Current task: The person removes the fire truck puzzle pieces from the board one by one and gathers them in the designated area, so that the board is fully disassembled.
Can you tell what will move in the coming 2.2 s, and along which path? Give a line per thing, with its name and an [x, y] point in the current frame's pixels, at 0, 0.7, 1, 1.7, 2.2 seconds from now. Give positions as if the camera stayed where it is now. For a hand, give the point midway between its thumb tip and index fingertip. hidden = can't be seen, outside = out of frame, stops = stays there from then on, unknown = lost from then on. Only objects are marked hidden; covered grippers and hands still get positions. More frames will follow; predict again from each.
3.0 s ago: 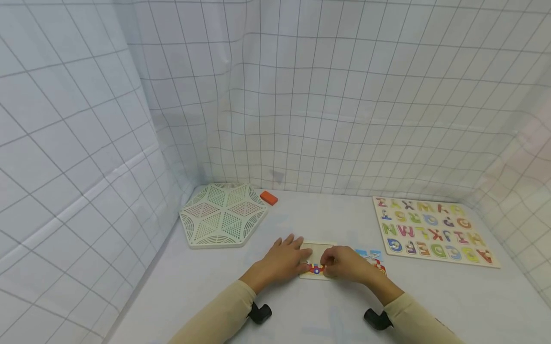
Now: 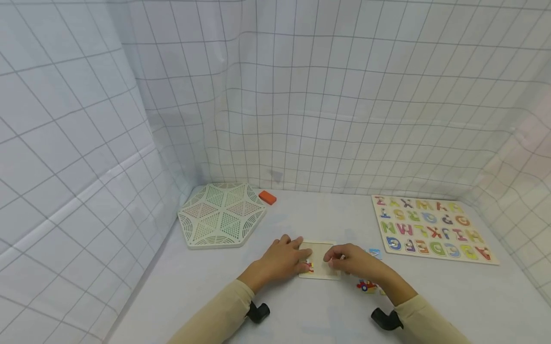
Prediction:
red and yellow fire truck corner puzzle piece: [307, 269] [308, 268] [308, 267] [349, 273] [349, 281]
right hand: [318, 262] [304, 266] [304, 264] [345, 270] [342, 277]

